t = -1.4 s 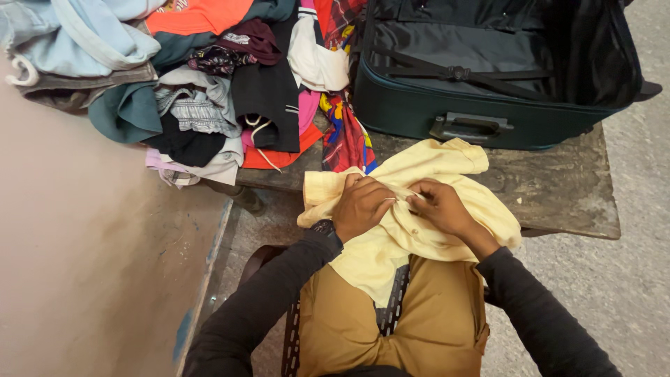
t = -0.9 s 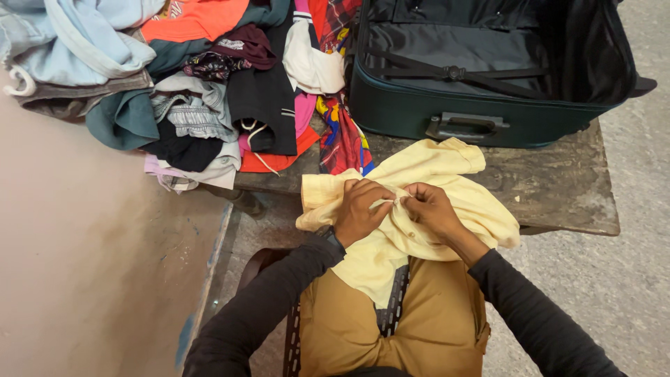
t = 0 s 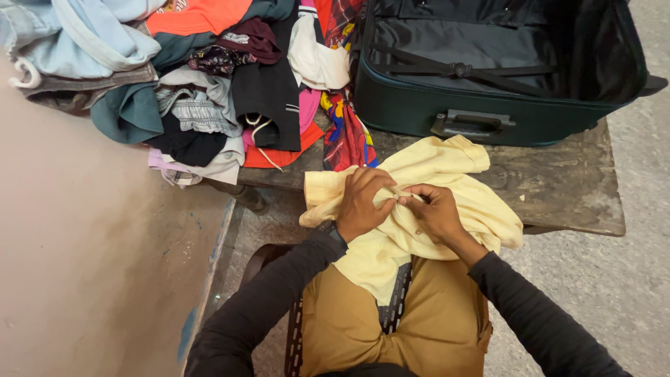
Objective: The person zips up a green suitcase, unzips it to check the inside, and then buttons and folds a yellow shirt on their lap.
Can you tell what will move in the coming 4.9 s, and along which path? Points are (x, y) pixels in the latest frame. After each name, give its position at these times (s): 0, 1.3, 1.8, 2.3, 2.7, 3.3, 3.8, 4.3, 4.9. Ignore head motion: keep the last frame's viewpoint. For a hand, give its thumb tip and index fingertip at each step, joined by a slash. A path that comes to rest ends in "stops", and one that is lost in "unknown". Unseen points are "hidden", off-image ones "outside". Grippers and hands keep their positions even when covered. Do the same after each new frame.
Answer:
left hand: (392, 201)/(390, 183) (396, 203)/(393, 189) (399, 204)/(398, 192) (386, 183)/(386, 177) (375, 170)/(373, 165) (406, 206)/(412, 188) (402, 207)/(407, 195) (397, 205)/(398, 201) (397, 207)/(398, 204)
right hand: (402, 199)/(400, 195) (402, 202)/(399, 196) (406, 197)/(409, 193) (413, 202)/(412, 188) (410, 198)/(413, 185) (422, 200)/(427, 203) (421, 201)/(421, 201) (412, 206)/(414, 203) (411, 210)/(407, 208)

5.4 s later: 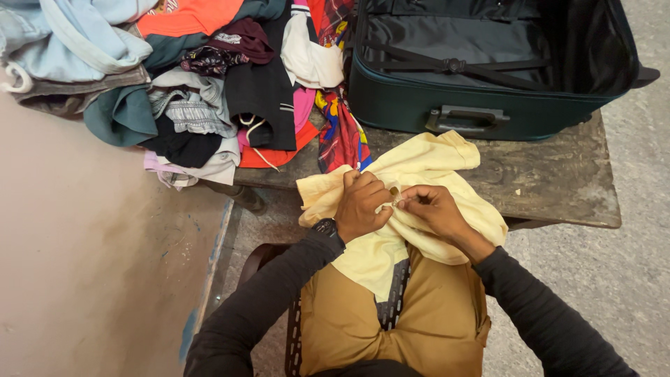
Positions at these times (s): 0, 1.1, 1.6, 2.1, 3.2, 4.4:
left hand: (387, 205)/(388, 200) (391, 209)/(386, 203) (393, 206)/(398, 191) (380, 181)/(384, 174) (375, 195)/(385, 185) (385, 188)/(387, 179)
right hand: (404, 204)/(399, 202) (404, 204)/(406, 198) (406, 201)/(407, 194) (410, 197)/(412, 184) (417, 190)/(419, 174) (403, 197)/(411, 180)

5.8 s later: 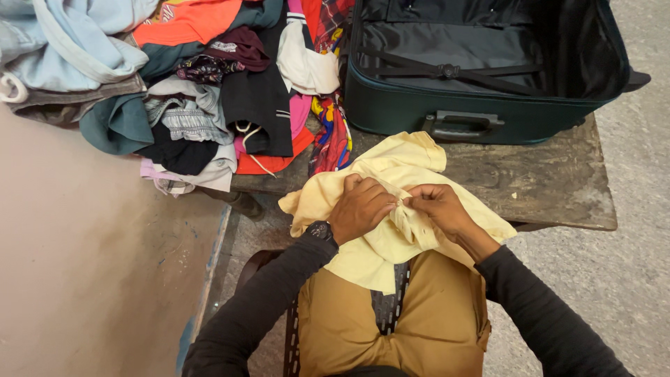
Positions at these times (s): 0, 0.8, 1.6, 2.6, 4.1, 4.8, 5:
left hand: (394, 208)/(392, 203) (394, 205)/(389, 200) (394, 204)/(396, 193) (398, 205)/(396, 188) (398, 204)/(394, 203) (399, 205)/(394, 193) (399, 207)/(396, 196)

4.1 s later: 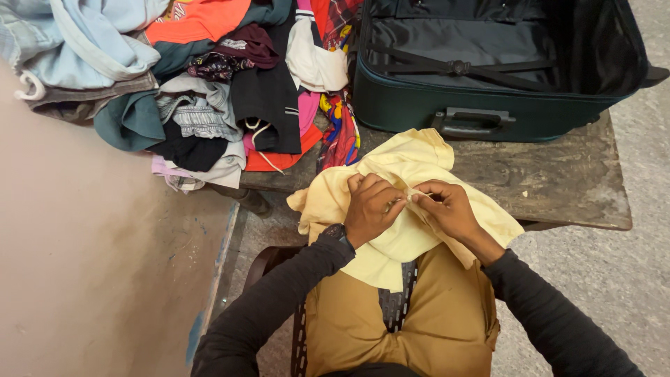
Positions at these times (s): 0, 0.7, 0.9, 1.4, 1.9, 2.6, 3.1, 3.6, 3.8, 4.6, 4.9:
yellow button-up shirt: (402, 209) (402, 210) (401, 209) (400, 210) (399, 211) (387, 207) (392, 208) stops
left hand: (405, 201)/(400, 200) (405, 202)/(399, 190) (405, 204)/(402, 194) (406, 204)/(402, 198) (395, 191)/(399, 186) (366, 157)/(364, 154) (401, 203)/(403, 187) (399, 200)/(399, 194) stops
right hand: (415, 198)/(411, 197) (411, 204)/(409, 196) (412, 203)/(411, 196) (416, 193)/(416, 190) (408, 203)/(410, 193) (393, 206)/(403, 193) (409, 199)/(408, 194) (414, 193)/(409, 197) (415, 194)/(411, 194) (413, 198)/(412, 198) (411, 199)/(407, 198)

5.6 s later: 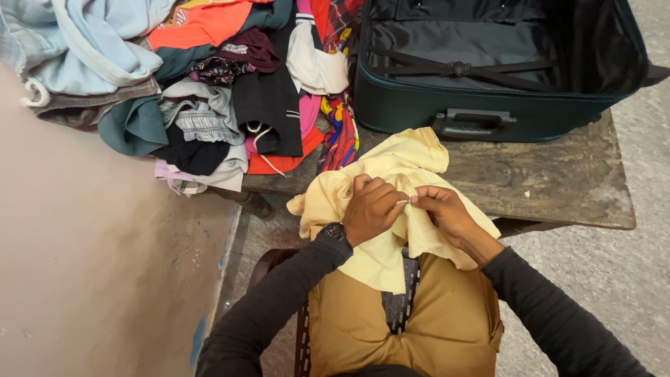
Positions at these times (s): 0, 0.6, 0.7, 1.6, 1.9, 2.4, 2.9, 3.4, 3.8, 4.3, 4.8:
yellow button-up shirt: (395, 206) (395, 207) (395, 207) (393, 208) (394, 207) (393, 209) (460, 193) (452, 205) (424, 216) (405, 210) (431, 201)
left hand: (404, 204)/(403, 199) (403, 206)/(399, 203) (403, 205)/(399, 203) (403, 206)/(403, 194) (400, 200)/(400, 197) (392, 184)/(384, 184) (391, 193)/(383, 175) (374, 188)/(365, 181) (335, 174)/(321, 171) (321, 143)/(313, 136) (341, 145)/(339, 141)
right hand: (415, 200)/(409, 200) (410, 204)/(409, 198) (409, 205)/(410, 197) (414, 197)/(416, 191) (410, 202)/(414, 196) (413, 205)/(420, 182) (650, 156)/(662, 153) (571, 168)/(575, 151) (493, 199)/(502, 175) (480, 193)/(491, 187) (605, 168)/(612, 162)

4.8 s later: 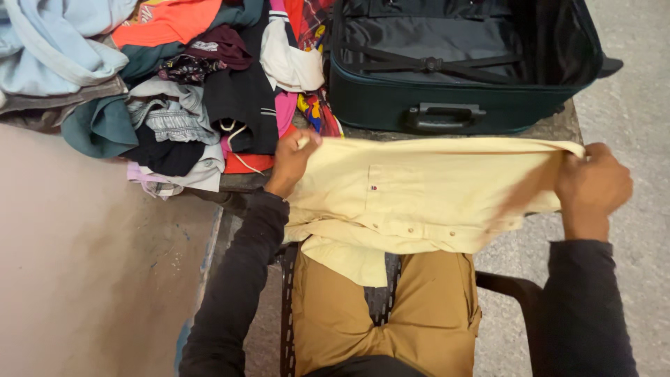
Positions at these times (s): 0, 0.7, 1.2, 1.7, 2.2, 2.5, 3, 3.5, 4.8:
yellow button-up shirt: (408, 197) (412, 211) (395, 149) (402, 177) (386, 190) (378, 223) (386, 224) (401, 215) (388, 213)
left hand: (319, 142)/(317, 138) (331, 198)/(330, 195) (313, 23)/(294, 25) (367, 227)/(372, 187) (338, 266)/(330, 262) (281, 266)/(283, 266) (336, 178)/(335, 145) (339, 171)/(322, 152) (270, 179)/(273, 164)
right hand: (572, 161)/(579, 155) (533, 156)/(524, 160) (520, 127)/(546, 110) (485, 153)/(518, 132) (448, 209)/(446, 198) (477, 199)/(471, 195) (472, 180)/(489, 150) (486, 158)/(509, 139) (447, 176)/(462, 149)

